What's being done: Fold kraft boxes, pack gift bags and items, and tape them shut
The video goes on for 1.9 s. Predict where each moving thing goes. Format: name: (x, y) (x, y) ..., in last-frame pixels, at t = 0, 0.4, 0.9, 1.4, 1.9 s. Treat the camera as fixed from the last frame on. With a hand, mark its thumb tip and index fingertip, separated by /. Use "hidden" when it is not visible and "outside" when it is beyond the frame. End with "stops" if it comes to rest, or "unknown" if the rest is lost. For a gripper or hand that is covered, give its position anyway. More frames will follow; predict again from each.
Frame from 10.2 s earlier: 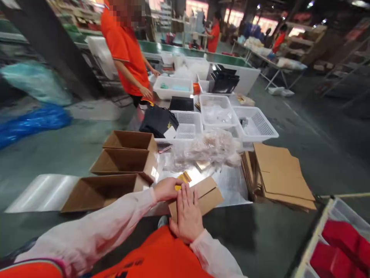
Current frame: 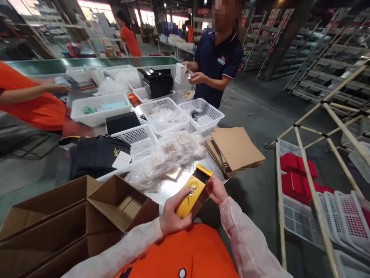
yellow tape dispenser: (193, 192) (194, 190) (195, 188) (192, 189) (187, 186)
small kraft box: (201, 199) (203, 199) (204, 193) (185, 177) (179, 175)
left hand: (187, 211)/(189, 190) (188, 209)/(192, 188) (190, 206)/(194, 185) (190, 205)/(191, 183) (188, 202)/(185, 182)
right hand: (203, 179)/(201, 177) (205, 167)/(204, 176) (204, 173)/(211, 177) (210, 149)/(212, 156) (191, 144)/(190, 147)

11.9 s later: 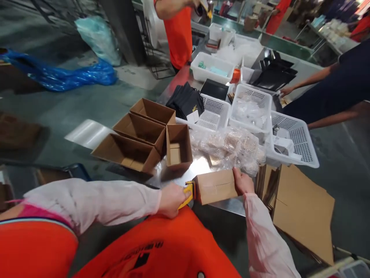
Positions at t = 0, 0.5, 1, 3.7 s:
yellow tape dispenser: (187, 195) (247, 176) (311, 211) (305, 202)
small kraft box: (216, 186) (220, 211) (240, 220) (212, 183)
black gift bag with gold logo: (186, 101) (186, 101) (186, 101) (248, 112)
left hand: (177, 210)/(186, 197) (252, 201)/(252, 189) (299, 209)/(304, 192) (229, 127)/(229, 129)
right hand: (234, 168)/(235, 178) (245, 192)/(238, 195) (265, 224)/(252, 208) (244, 157)/(245, 147)

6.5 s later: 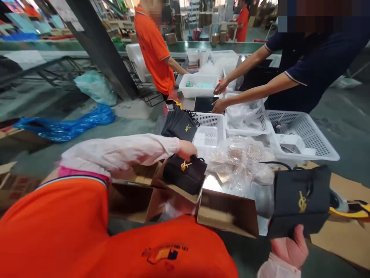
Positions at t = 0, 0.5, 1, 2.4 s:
black gift bag with gold logo: (301, 202) (278, 187) (253, 183) (227, 207)
black gift bag with gold logo: (185, 171) (188, 158) (181, 134) (178, 135)
left hand: (187, 158)/(192, 160) (179, 144)/(183, 146) (184, 128)/(176, 112) (219, 202)/(220, 200)
right hand: (297, 221)/(289, 208) (282, 206)/(273, 197) (261, 198)/(256, 189) (246, 214)/(249, 202)

